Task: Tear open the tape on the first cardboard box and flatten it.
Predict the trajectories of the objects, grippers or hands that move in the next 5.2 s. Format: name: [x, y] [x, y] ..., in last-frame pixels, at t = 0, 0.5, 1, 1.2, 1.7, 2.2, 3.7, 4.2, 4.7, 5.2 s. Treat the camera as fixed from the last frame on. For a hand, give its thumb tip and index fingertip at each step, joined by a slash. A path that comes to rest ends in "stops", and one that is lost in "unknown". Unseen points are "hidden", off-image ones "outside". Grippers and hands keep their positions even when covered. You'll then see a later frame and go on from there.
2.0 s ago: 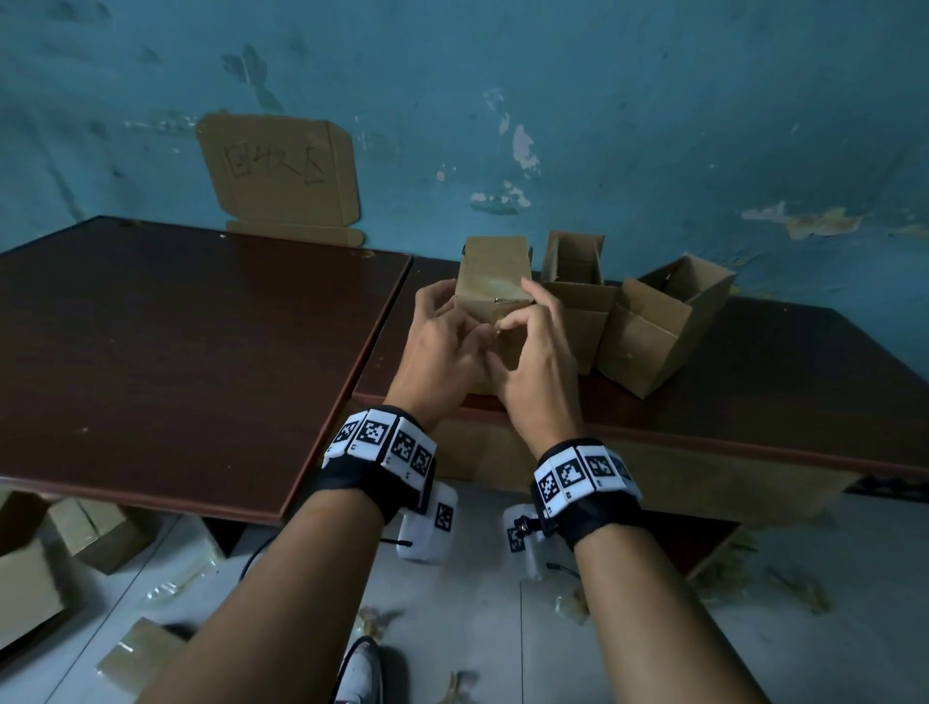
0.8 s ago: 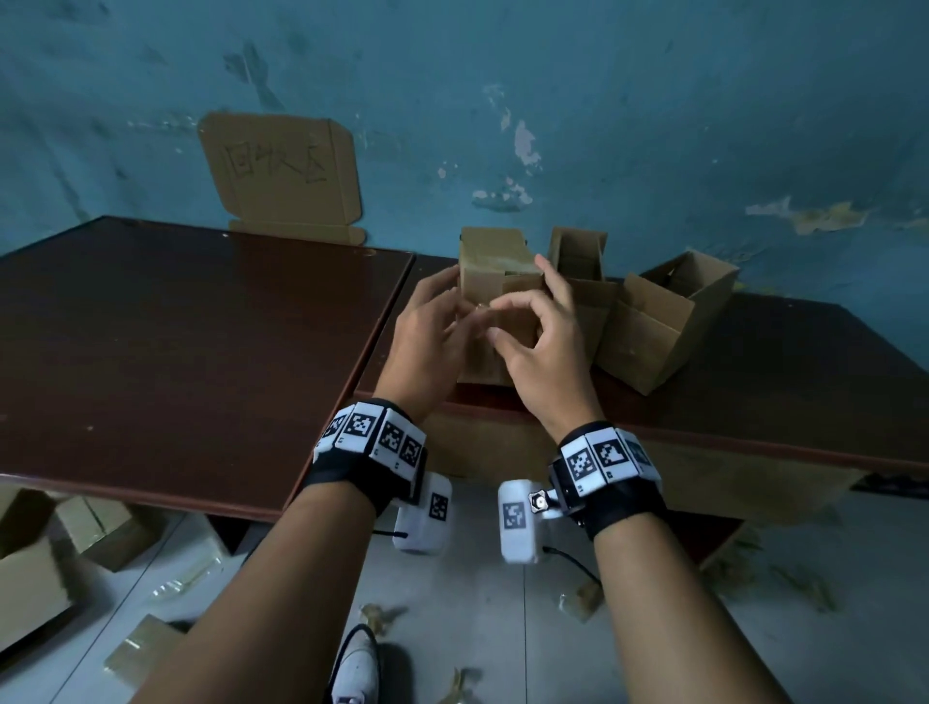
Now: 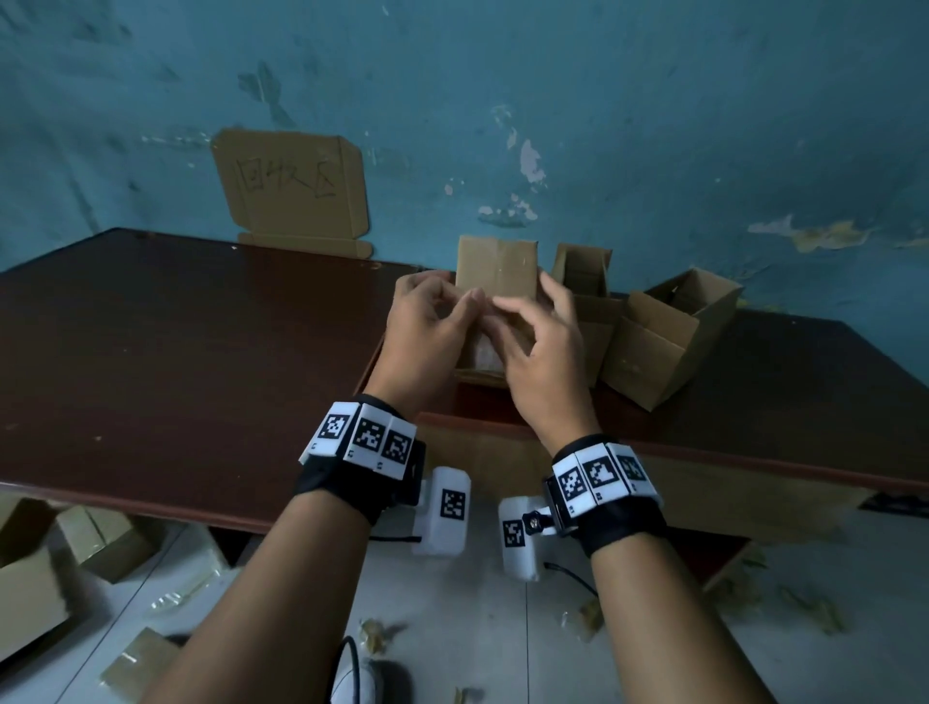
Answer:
small taped brown cardboard box: [495, 300] [515, 300] [506, 298] [499, 296] [496, 298] [505, 303] [514, 308] [501, 308] [509, 309] [497, 304]
left hand: [478, 286]/[473, 312] [497, 317]/[485, 286] [477, 309]/[481, 306] [487, 303]/[482, 306] [478, 292]/[481, 316] [491, 318]/[493, 299] [489, 317]/[487, 319] [473, 308]/[477, 330] [488, 319]/[478, 322] [482, 300]/[453, 267]
right hand: [488, 319]/[491, 302] [508, 305]/[508, 318] [490, 314]/[499, 307] [485, 330]/[500, 307] [480, 323]/[490, 304] [501, 309]/[500, 320] [502, 310]/[504, 321] [482, 322]/[486, 318] [491, 322]/[498, 324] [505, 313]/[532, 273]

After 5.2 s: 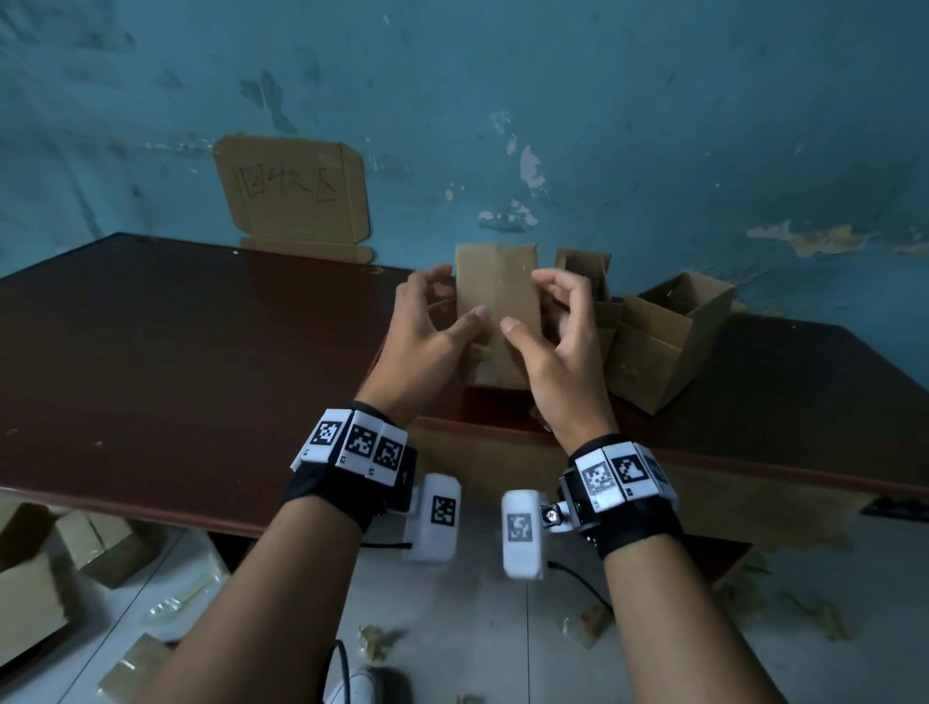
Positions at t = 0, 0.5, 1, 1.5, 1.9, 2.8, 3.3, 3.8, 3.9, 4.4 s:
small taped brown cardboard box: [498, 309] [490, 323] [488, 303] [486, 299] [503, 302] [507, 301] [520, 299] stops
left hand: [482, 305]/[453, 272] [477, 295]/[452, 301] [478, 327]/[445, 296] [467, 346]/[465, 307] [474, 352]/[470, 319] [478, 345]/[471, 321] [496, 340]/[484, 323] [494, 346]/[488, 328] [495, 345]/[488, 328] [486, 335]/[484, 321]
right hand: [505, 318]/[532, 278] [513, 308]/[532, 297] [505, 332]/[520, 299] [495, 343]/[499, 316] [498, 351]/[495, 324] [498, 344]/[493, 325] [502, 329]/[523, 324] [515, 330]/[535, 317] [510, 331]/[537, 316] [524, 338]/[525, 311]

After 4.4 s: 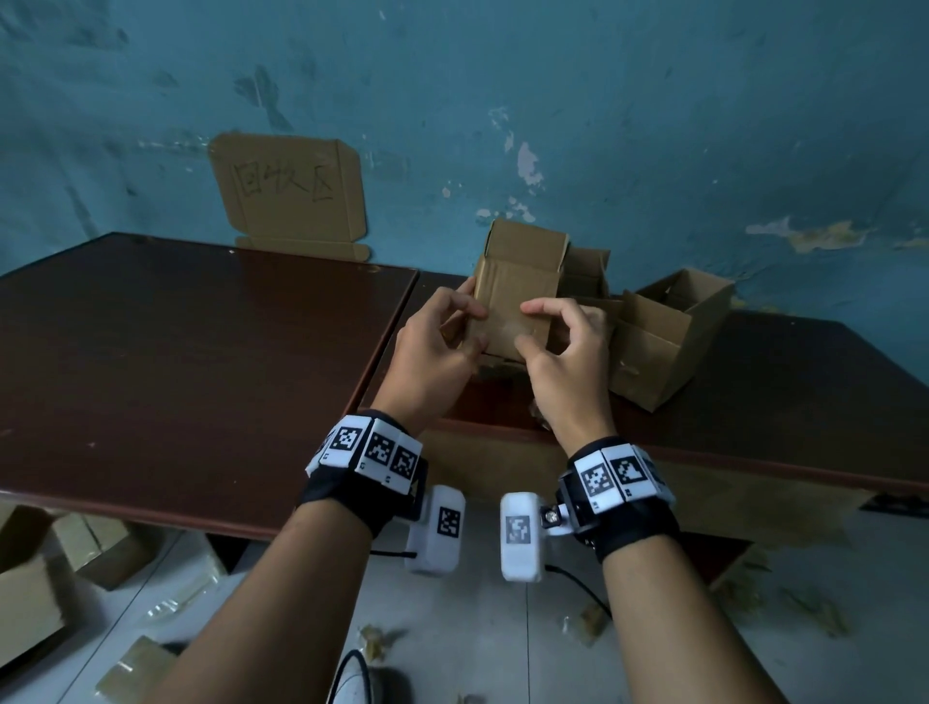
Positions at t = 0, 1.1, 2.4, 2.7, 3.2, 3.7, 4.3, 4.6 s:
small taped brown cardboard box: [517, 295] [512, 292] [518, 292] [519, 292] [522, 297] [521, 288] [497, 295] [487, 291]
left hand: [484, 333]/[482, 319] [523, 360]/[466, 271] [516, 358]/[473, 267] [499, 362]/[479, 269] [500, 370]/[494, 276] [512, 348]/[482, 281] [490, 341]/[464, 300] [493, 345]/[459, 303]
right hand: [522, 335]/[523, 308] [499, 310]/[498, 302] [520, 309]/[520, 298] [520, 301]/[517, 300] [519, 316]/[526, 315] [533, 317]/[543, 316] [504, 310]/[526, 296] [499, 313]/[521, 289]

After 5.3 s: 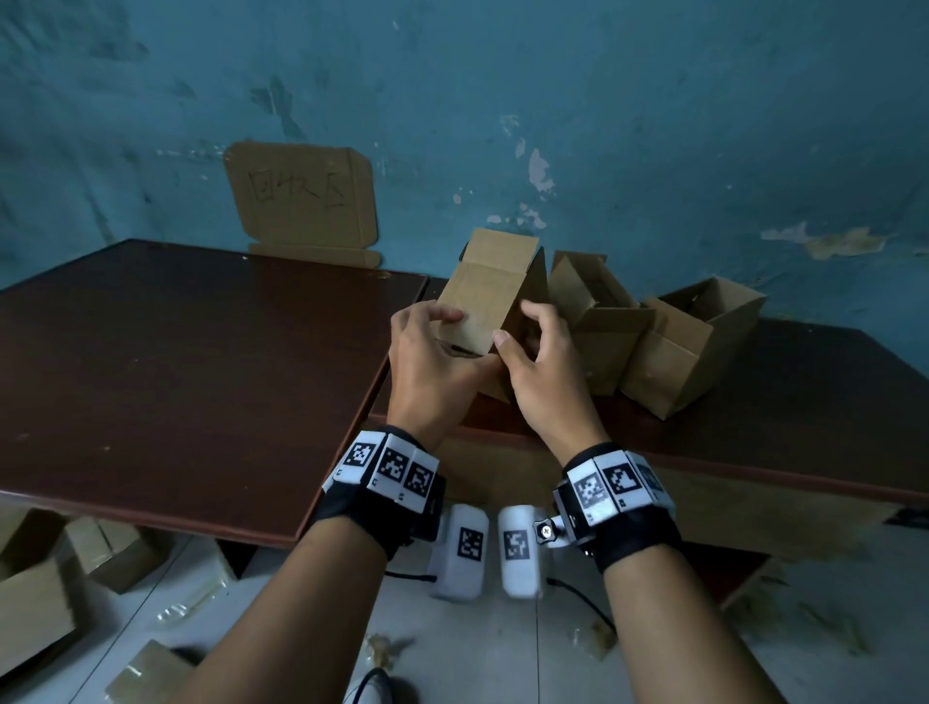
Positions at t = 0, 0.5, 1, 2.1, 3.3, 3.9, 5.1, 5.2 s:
small taped brown cardboard box: [492, 302] [488, 300] [485, 302] [496, 297] [482, 296] [496, 305] [501, 325] [500, 327]
left hand: [497, 353]/[458, 312] [502, 363]/[463, 337] [455, 327]/[454, 327] [473, 334]/[462, 335] [483, 332]/[478, 343] [463, 328]/[469, 336] [477, 330]/[476, 349] [474, 331]/[478, 346]
right hand: [502, 329]/[519, 300] [498, 334]/[512, 302] [493, 334]/[508, 297] [518, 331]/[529, 296] [487, 340]/[509, 289] [493, 351]/[493, 318] [490, 340]/[498, 320] [497, 333]/[505, 331]

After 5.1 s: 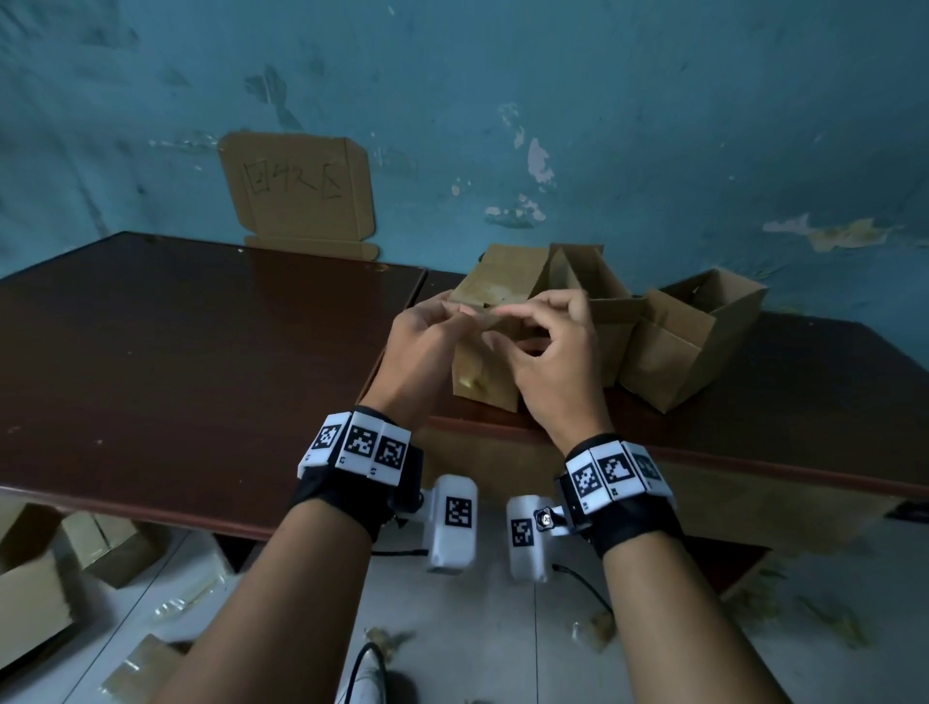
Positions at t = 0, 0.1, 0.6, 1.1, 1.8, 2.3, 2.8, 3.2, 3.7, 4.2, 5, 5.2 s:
left hand: [475, 321]/[474, 340] [472, 322]/[476, 337] [490, 339]/[487, 326] [499, 336]/[493, 342] [498, 330]/[489, 338] [497, 356]/[499, 327] [501, 362]/[499, 352] [502, 352]/[500, 355] [514, 335]/[502, 344] [503, 356]/[501, 307] [500, 374]/[510, 368] [513, 381]/[509, 371]
right hand: [489, 331]/[497, 310] [495, 325]/[503, 322] [510, 319]/[510, 327] [505, 319]/[505, 331] [508, 335]/[499, 318] [523, 337]/[515, 326] [519, 342]/[512, 346] [518, 331]/[517, 330] [517, 335]/[517, 334] [521, 349]/[511, 357] [536, 371]/[513, 376] [532, 374]/[514, 374]

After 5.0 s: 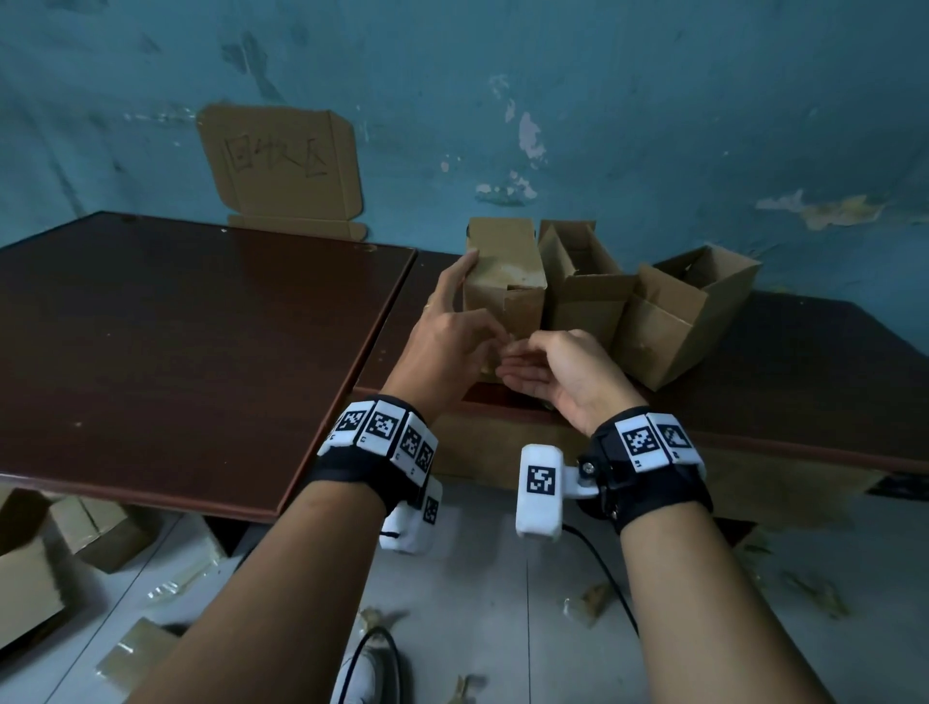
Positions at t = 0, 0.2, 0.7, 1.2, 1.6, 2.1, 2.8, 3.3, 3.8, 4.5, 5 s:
small taped brown cardboard box: [504, 292] [502, 293] [505, 293] [498, 289] [498, 289] [501, 284] [482, 266] [486, 292] [487, 292] [496, 298] [485, 307]
left hand: [490, 352]/[500, 346] [503, 359]/[499, 349] [492, 355]/[492, 354] [494, 350]/[483, 363] [488, 370]/[482, 375] [473, 372]/[476, 351] [483, 285]/[477, 284] [525, 340]/[490, 251] [526, 351]/[481, 254] [527, 368]/[496, 265] [525, 345]/[473, 267]
right hand: [526, 349]/[503, 354] [522, 352]/[504, 353] [503, 349]/[501, 351] [504, 364]/[504, 338] [499, 363]/[500, 363] [496, 383]/[500, 389] [489, 298]/[513, 259] [506, 279]/[506, 277] [498, 280]/[497, 277] [517, 279]/[513, 273] [531, 289]/[528, 243]

